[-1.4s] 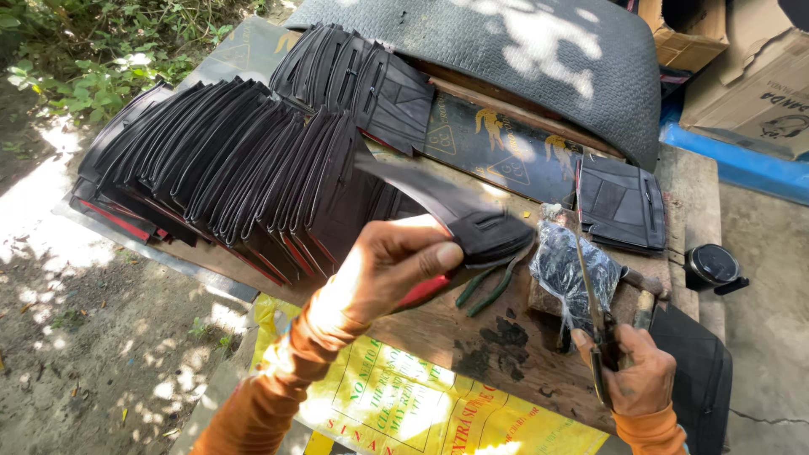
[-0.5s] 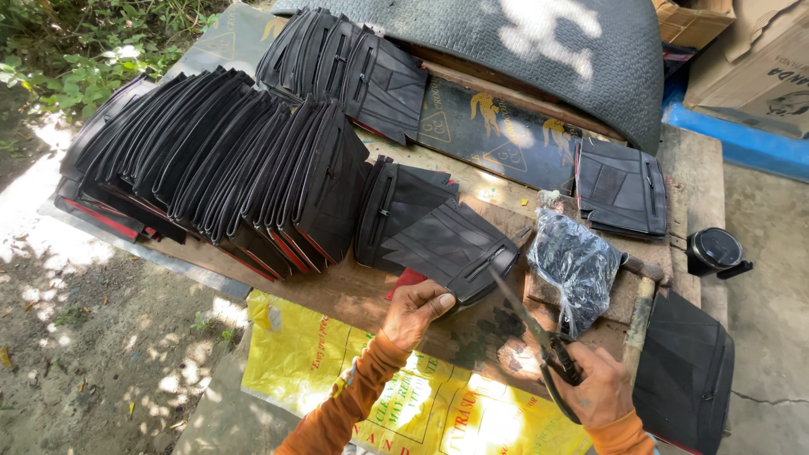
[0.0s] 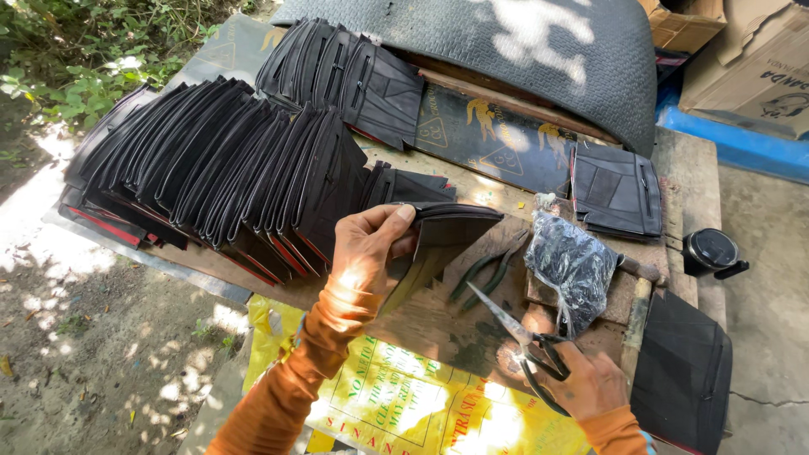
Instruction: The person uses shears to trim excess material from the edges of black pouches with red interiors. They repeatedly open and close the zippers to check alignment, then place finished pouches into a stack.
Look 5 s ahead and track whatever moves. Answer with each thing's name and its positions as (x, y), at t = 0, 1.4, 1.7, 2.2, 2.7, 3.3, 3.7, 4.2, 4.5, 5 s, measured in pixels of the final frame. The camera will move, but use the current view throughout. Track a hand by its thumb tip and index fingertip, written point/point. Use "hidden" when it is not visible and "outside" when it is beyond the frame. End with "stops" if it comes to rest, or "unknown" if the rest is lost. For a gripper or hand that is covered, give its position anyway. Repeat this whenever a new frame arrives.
black zippered pouch with red lining: (436, 243) (481, 280) (479, 284) (479, 291) (472, 293) (474, 298) (473, 298) (475, 297) stops
metal shears with black handles: (527, 344) (509, 360) stops
left hand: (402, 216)/(416, 222) (494, 260)/(491, 259) (489, 254)/(493, 250) (481, 253)/(491, 250) (475, 269)/(475, 269) (491, 273)/(490, 273) (491, 270)/(488, 271) (491, 273)/(487, 270) (491, 269)/(479, 272) (491, 268)/(488, 266)
right hand: (535, 372)/(556, 348) (496, 281)/(513, 255) (510, 273)/(515, 256) (507, 266)/(510, 259) (486, 285)/(491, 276) (502, 268)/(504, 257) (497, 259)/(503, 260) (502, 254)/(504, 256) (499, 246)/(499, 250) (497, 253)/(506, 253)

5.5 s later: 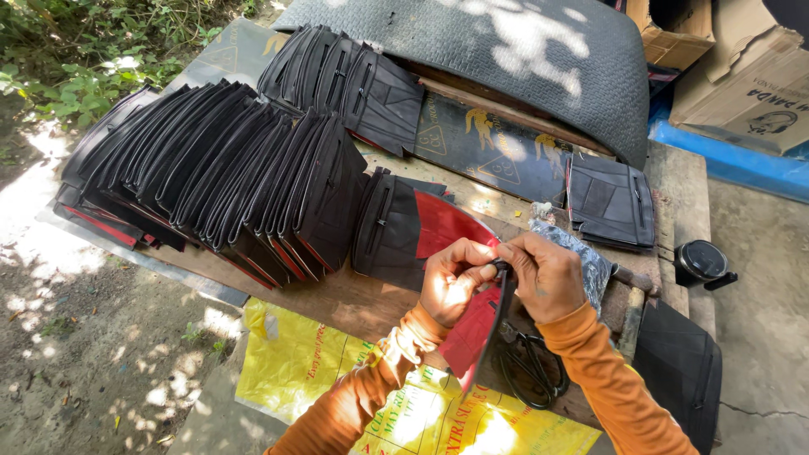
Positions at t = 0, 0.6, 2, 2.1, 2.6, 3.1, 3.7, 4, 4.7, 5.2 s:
black zippered pouch with red lining: (474, 291) (468, 292) (474, 301) (473, 301) (486, 308) (471, 287) (460, 269) (460, 269) (458, 282) (476, 295)
left hand: (492, 268)/(491, 264) (496, 262)/(494, 252) (485, 274)/(486, 275) (493, 270)/(490, 272) (506, 274)/(505, 277) (482, 249)/(478, 244) (500, 245)/(498, 232) (490, 258)/(501, 236) (490, 285)/(507, 261) (454, 271)/(451, 261)
right hand: (503, 243)/(505, 246) (509, 280)/(504, 235) (509, 304)/(505, 244) (506, 295)/(501, 261) (522, 257)/(523, 258) (513, 262)/(499, 235) (506, 250)/(507, 229) (505, 246)/(509, 226) (509, 245)/(513, 235) (521, 275)/(522, 263)

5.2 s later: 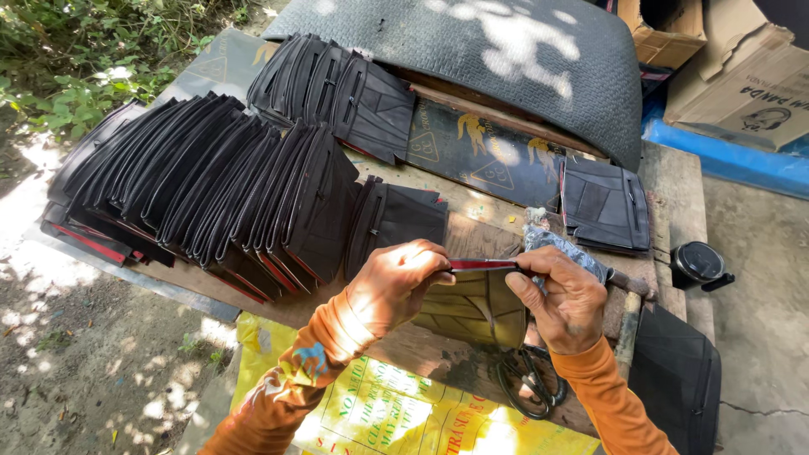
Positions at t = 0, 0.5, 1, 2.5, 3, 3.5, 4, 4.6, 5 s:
black zippered pouch with red lining: (470, 301) (470, 315) (467, 326) (504, 305) (644, 253) (613, 253) (618, 244) (453, 263) (473, 254)
pliers with green handles: hidden (498, 270) (498, 270) hidden (493, 278) (474, 251) (465, 278) (394, 403) (430, 398)
left hand: (448, 277)/(443, 267) (440, 291)/(446, 283) (426, 300)/(442, 292) (539, 398)/(532, 389) (473, 309)/(473, 260) (458, 269)/(452, 262) (462, 305)/(451, 300) (409, 446)/(401, 446) (438, 443)/(436, 418)
right hand: (515, 279)/(516, 267) (511, 294)/(511, 284) (508, 300)/(510, 293) (538, 323)/(526, 311) (615, 306)/(633, 267) (589, 295)/(600, 261) (590, 293)/(606, 266) (462, 300)/(473, 288) (475, 295)/(484, 279)

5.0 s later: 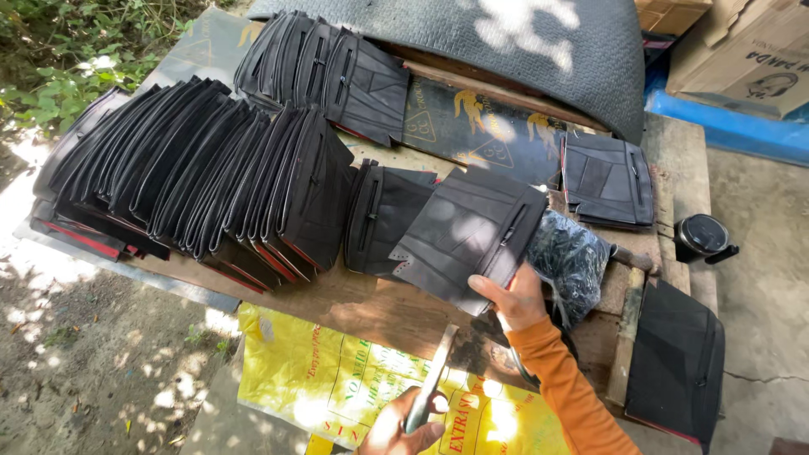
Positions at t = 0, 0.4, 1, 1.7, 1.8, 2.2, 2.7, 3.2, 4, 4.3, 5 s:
black zippered pouch with red lining: (470, 238) (482, 239) (474, 244) (489, 241) (524, 220) (637, 146) (615, 178) stops
black zippered pouch with red lining: (388, 219) (388, 219) (388, 219) (388, 219) (388, 219) (388, 219) (388, 219) (405, 223) (414, 324) (421, 323) (463, 356)
metal shears with black handles: (518, 354) (518, 354) (518, 354) (518, 354) (518, 354) (518, 354) (518, 354) (534, 311) (523, 313) (525, 317) (520, 304)
pliers with green handles: (430, 383) (452, 370) (453, 367) (464, 384) (462, 381) (434, 316) (429, 317) (429, 317) hidden hidden hidden
left hand: (439, 427)/(436, 402) (458, 416)/(460, 391) (456, 412)/(444, 405) (450, 418)/(459, 380) (440, 403)/(449, 363) (425, 351)/(419, 308) (402, 285)/(378, 249) (395, 258)/(354, 245) (380, 289)/(378, 266) (392, 280)/(397, 262) (454, 325)/(449, 304)
right hand: (473, 279)/(482, 263) (487, 284)/(493, 254) (479, 292)/(488, 256) (497, 287)/(506, 258) (548, 257)/(562, 225) (672, 174)/(693, 159) (657, 198)/(680, 184) (541, 322)/(543, 308) (540, 349)/(540, 327) (539, 349)/(539, 327) (513, 334)/(507, 323)

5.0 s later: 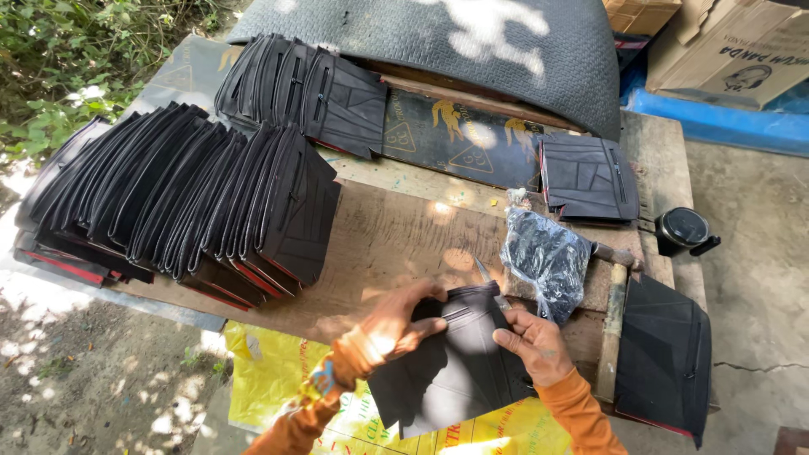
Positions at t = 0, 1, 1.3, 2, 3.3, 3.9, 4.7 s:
black zippered pouch with red lining: (449, 360) (409, 381) (414, 384) (414, 388) (376, 285) stops
metal shears with black handles: (503, 305) (550, 348) (570, 356) (538, 340) (590, 347) (549, 341) (551, 343)
left hand: (437, 330)/(432, 309) (405, 332)/(420, 316) (415, 334)/(435, 308) (427, 336)/(449, 307) (411, 344)/(423, 327) stops
right hand: (498, 335)/(492, 325) (553, 379)/(552, 357) (574, 377)/(596, 354) (546, 365)/(568, 336) (602, 360)/(614, 342) (558, 354)/(582, 338) (563, 366)/(586, 343)

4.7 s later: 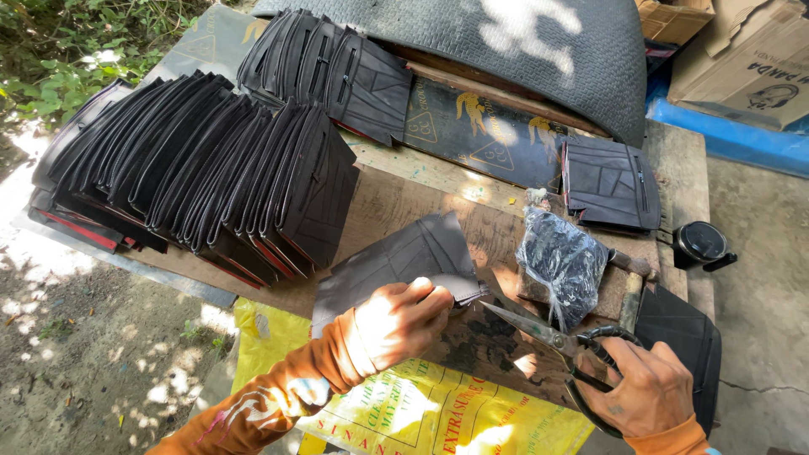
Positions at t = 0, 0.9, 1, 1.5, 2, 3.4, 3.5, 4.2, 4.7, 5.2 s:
black zippered pouch with red lining: (397, 277) (396, 278) (397, 279) (398, 280) (402, 283) (466, 352) (471, 353) (448, 363) (434, 356) (416, 333)
metal shears with black handles: (564, 344) (560, 344) (559, 343) (557, 344) (557, 346) (612, 306) (605, 313) (534, 327) (578, 307) (516, 324)
left hand: (427, 335)/(436, 317) (431, 334)/(436, 316) (433, 332)/(434, 318) (435, 331)/(437, 317) (435, 330)/(436, 319) (426, 332)/(447, 305) (428, 336)/(449, 308) (435, 324)/(447, 299) (427, 313)/(434, 291) (426, 303)/(425, 285)
right hand: (574, 368)/(599, 347) (567, 375)/(592, 343) (565, 373)/(588, 343) (565, 371)/(586, 349) (566, 374)/(584, 352) (605, 331)/(634, 315) (599, 335)/(625, 321) (544, 338)/(573, 327) (577, 333)/(598, 325) (527, 355)/(541, 339)

